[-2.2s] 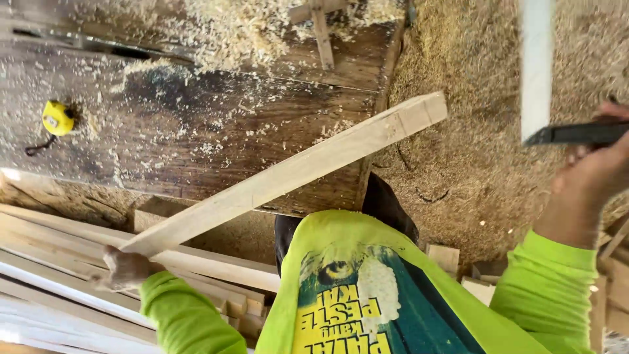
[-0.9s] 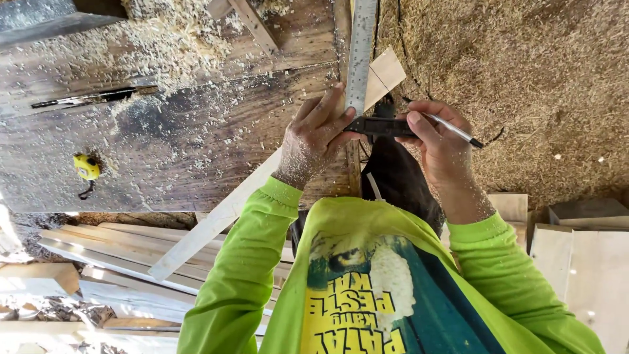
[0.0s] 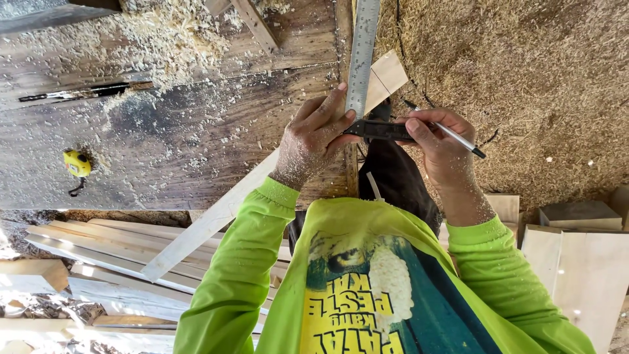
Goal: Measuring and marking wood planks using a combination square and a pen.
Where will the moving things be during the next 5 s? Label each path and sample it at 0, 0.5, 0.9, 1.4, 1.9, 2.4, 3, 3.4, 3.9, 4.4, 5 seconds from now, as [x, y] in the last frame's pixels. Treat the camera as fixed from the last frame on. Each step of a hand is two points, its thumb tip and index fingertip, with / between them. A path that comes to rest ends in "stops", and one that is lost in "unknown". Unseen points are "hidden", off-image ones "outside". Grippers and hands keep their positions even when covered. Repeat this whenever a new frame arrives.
steel try square with black handle: [358, 84] [354, 86] [355, 91] [351, 94] [349, 93] [354, 94] [191, 231] [142, 294] [162, 270] [167, 273] [166, 273]
white and black pen: [448, 131] [444, 131] [398, 129] [385, 140] [381, 123] [411, 149] [246, 242] [156, 301] [161, 275] stops
left hand: [357, 142]/[352, 115] [352, 144]/[348, 116] [351, 148]/[347, 122] [348, 146]/[345, 120] [345, 145]/[342, 118] [346, 146]/[345, 118] [209, 311]/[168, 293] [179, 335]/[181, 313] [191, 282]/[198, 276] stops
right hand: [411, 122]/[412, 115] [411, 121]/[410, 114] [392, 108]/[390, 96] [369, 111]/[367, 104] [369, 104]/[368, 100] [389, 131]/[390, 131] [225, 247]/[227, 240] [151, 306]/[164, 291] [164, 285]/[170, 270] [166, 292]/[169, 270] [167, 292]/[168, 267]

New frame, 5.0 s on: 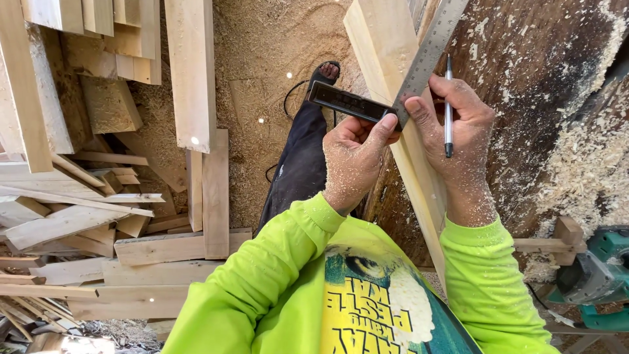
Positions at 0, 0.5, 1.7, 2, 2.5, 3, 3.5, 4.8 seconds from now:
steel try square with black handle: [417, 79] [408, 78] [402, 98] [398, 96] [419, 65] [597, 183] outside outside
white and black pen: [448, 110] [510, 100] [406, 30] [405, 28] [602, 39] outside hidden hidden
wooden marking gauge: [556, 243] [556, 243] [556, 243] [556, 243] [556, 243] [556, 243] [556, 243] [574, 248]
left hand: [389, 119]/[390, 119] [390, 117]/[383, 120] [394, 114]/[384, 115] [391, 113]/[383, 114] [396, 115]/[391, 117] [519, 180]/[513, 176] [605, 169]/[582, 167] [546, 268]/[553, 246]
right hand: [405, 104]/[425, 83] [487, 67]/[488, 34] [382, 67]/[393, 62] [377, 72]/[388, 63] [547, 44]/[579, 3] outside [362, 265]/[361, 255] [360, 242]/[359, 237]

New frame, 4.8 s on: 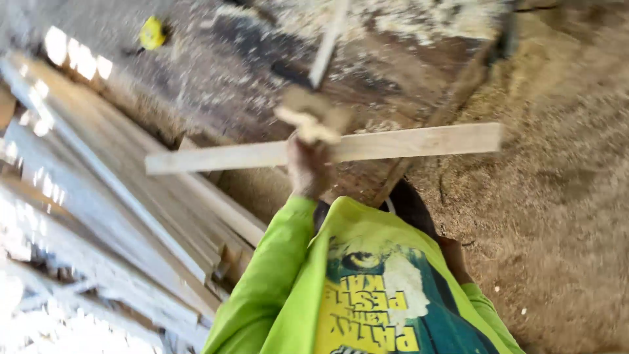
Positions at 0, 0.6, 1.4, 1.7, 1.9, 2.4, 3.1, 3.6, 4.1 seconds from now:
light wooden plank: [334, 148] [311, 148] [347, 156] stops
wooden marking gauge: [313, 118] [306, 73] [261, 139] [248, 118] [245, 117] [231, 130] [234, 126] [211, 127] [230, 128]
left hand: [319, 144]/[307, 133] [308, 104]/[297, 97] [246, 170]/[239, 156] [245, 168]/[216, 178] [250, 156]/[230, 174] [246, 152]/[227, 171] [244, 153]/[225, 172] stops
right hand: [427, 243]/[425, 240] [458, 128]/[471, 126] [233, 152]/[242, 108] [224, 130]/[231, 101] [229, 127]/[228, 101] [217, 142]/[220, 128] [213, 143]/[221, 129] [201, 139]/[206, 126] [213, 143]/[219, 130]

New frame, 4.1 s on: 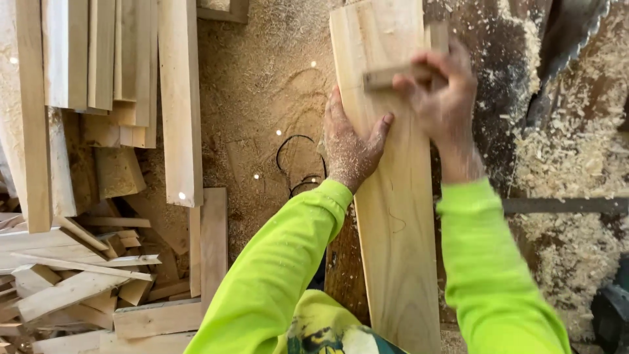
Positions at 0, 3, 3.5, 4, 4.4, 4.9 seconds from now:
wooden marking gauge: [415, 72] [434, 323] [443, 283] [442, 322] outside [564, 269]
right hand: [398, 79]/[414, 65] [417, 317]/[431, 304] [428, 300]/[439, 284] [427, 336]/[438, 314] outside [578, 282]/[596, 258]

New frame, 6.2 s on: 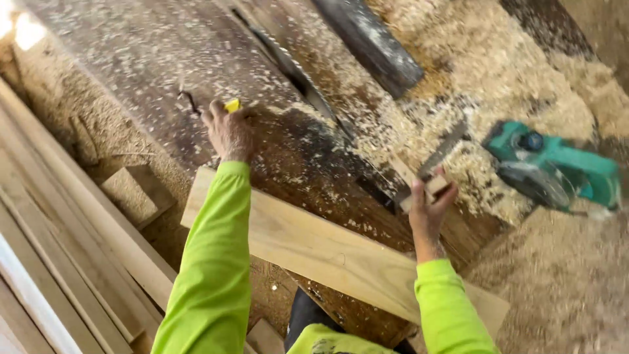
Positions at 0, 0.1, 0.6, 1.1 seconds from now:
wooden marking gauge: [418, 185] [422, 174] [434, 163] [576, 287]
yellow tape measure: [232, 106] [241, 124] [409, 197] [423, 173]
left hand: [242, 122]/[252, 112] [257, 137]/[256, 130] [404, 205]/[399, 184] [421, 182]/[413, 161]
right hand: [417, 182]/[442, 171] [421, 171]/[445, 162] [436, 158]/[453, 149] [592, 290]/[587, 258]

